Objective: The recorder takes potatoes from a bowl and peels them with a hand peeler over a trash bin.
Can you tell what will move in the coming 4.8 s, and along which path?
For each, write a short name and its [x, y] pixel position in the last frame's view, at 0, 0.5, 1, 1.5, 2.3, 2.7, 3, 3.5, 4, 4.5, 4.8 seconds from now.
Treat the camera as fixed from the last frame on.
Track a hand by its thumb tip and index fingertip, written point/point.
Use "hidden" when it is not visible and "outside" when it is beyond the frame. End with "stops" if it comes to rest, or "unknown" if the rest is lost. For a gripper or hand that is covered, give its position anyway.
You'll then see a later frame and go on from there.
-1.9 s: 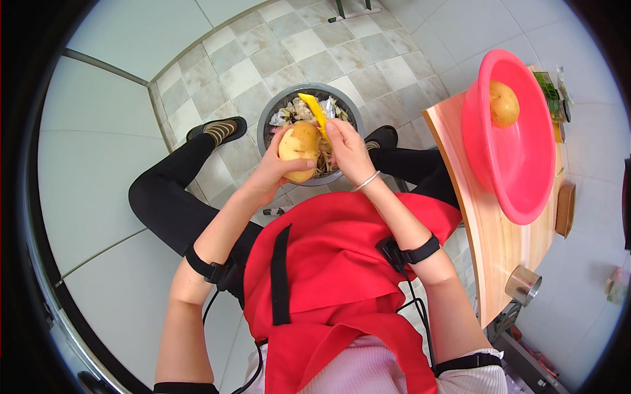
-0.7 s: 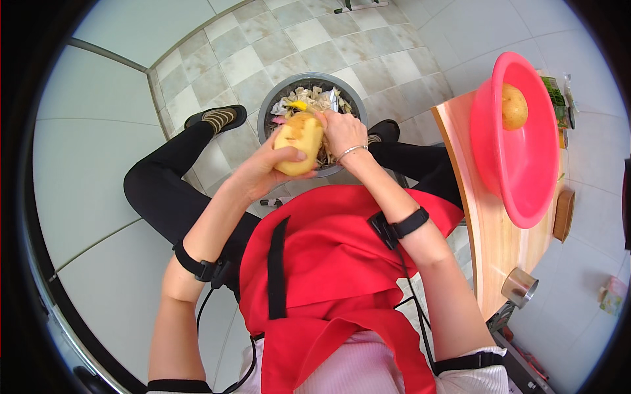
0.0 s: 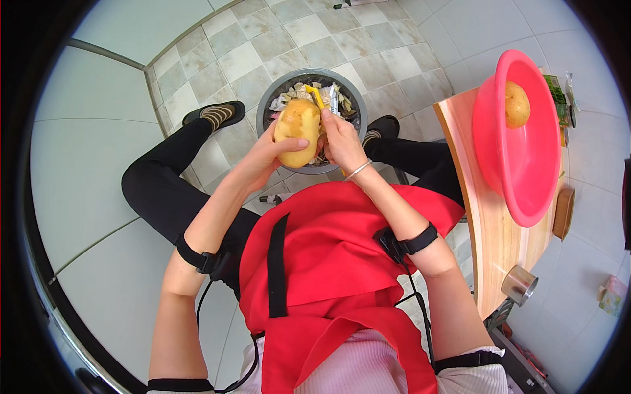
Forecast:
partly peeled potato: [298, 132] [291, 144] [287, 146] [283, 144] [281, 142] [288, 141] [290, 141] [279, 138] [293, 141] [285, 141] [287, 141]
yellow hand peeler: [317, 99] [290, 122] [283, 116] [307, 107] [309, 103] [297, 113] [291, 136] [278, 120] [321, 102] [293, 117] [288, 134]
left hand: [300, 141]/[299, 119] [304, 140]/[300, 127] [298, 137]/[296, 133] [297, 147]/[291, 129] [299, 149]/[282, 126] [305, 156]/[289, 119] [305, 152]/[294, 115] [298, 148]/[292, 124] [310, 145]/[297, 121] [305, 146]/[290, 124] [301, 146]/[285, 126]
right hand: [317, 110]/[310, 128] [306, 124]/[320, 136] [293, 120]/[309, 130] [308, 110]/[319, 120] [305, 113]/[315, 115] [304, 121]/[314, 130] [300, 140]/[316, 138] [285, 124]/[309, 131] [313, 112]/[329, 118] [304, 126]/[318, 128] [296, 138]/[315, 132]

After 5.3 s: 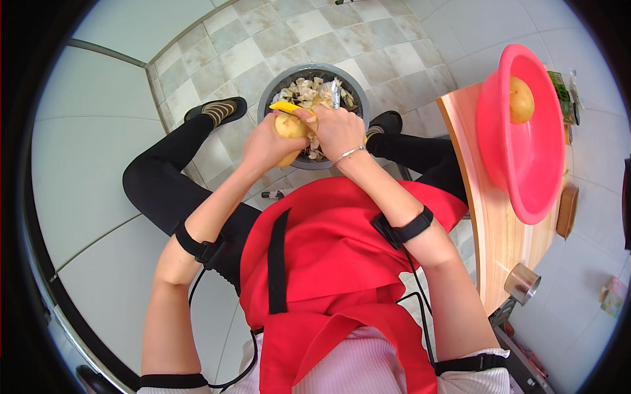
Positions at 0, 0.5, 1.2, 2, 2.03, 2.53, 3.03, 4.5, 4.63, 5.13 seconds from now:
yellow hand peeler: [292, 109] [317, 99] [300, 113] [319, 106] [321, 104] [305, 119] [337, 100] [316, 104] [317, 95] [298, 116]
left hand: [304, 143]/[284, 121] [308, 148]/[290, 117] [306, 138]/[303, 127] [314, 147]/[306, 115] [312, 147]/[304, 115] [310, 144]/[299, 115] [313, 150]/[303, 116] [311, 157]/[305, 123] [306, 149]/[298, 118] [306, 148]/[300, 129]
right hand: [296, 113]/[320, 123] [314, 106]/[335, 113] [308, 116]/[324, 127] [325, 118]/[336, 117] [326, 118]/[338, 117] [314, 122]/[328, 125] [327, 115]/[344, 117] [315, 107]/[332, 122] [326, 102]/[330, 121] [314, 117]/[322, 128]

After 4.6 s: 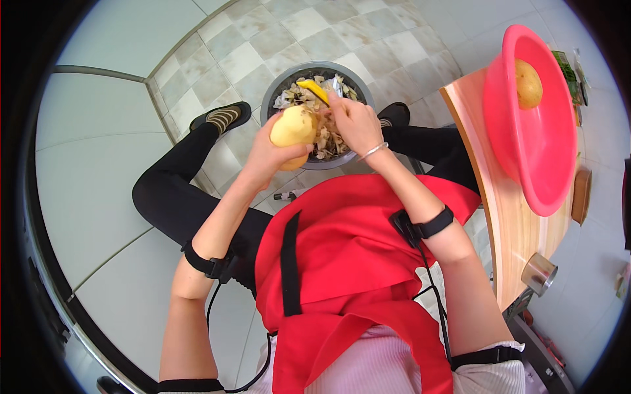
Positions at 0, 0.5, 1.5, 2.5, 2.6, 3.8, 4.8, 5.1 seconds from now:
yellow hand peeler: [317, 92] [299, 115] [302, 113] [330, 89] [326, 90] [310, 94] [327, 96] [299, 111]
left hand: [310, 148]/[300, 116] [311, 146]/[303, 127] [313, 146]/[303, 118] [312, 153]/[307, 117] [311, 153]/[306, 117] [317, 134]/[306, 112] [300, 134]/[302, 120] [311, 136]/[307, 118]
right hand: [326, 97]/[333, 116] [315, 115]/[326, 125] [317, 112]/[327, 131] [315, 105]/[320, 117] [313, 107]/[318, 118] [324, 100]/[325, 109] [317, 111]/[326, 115] [313, 113]/[326, 127]

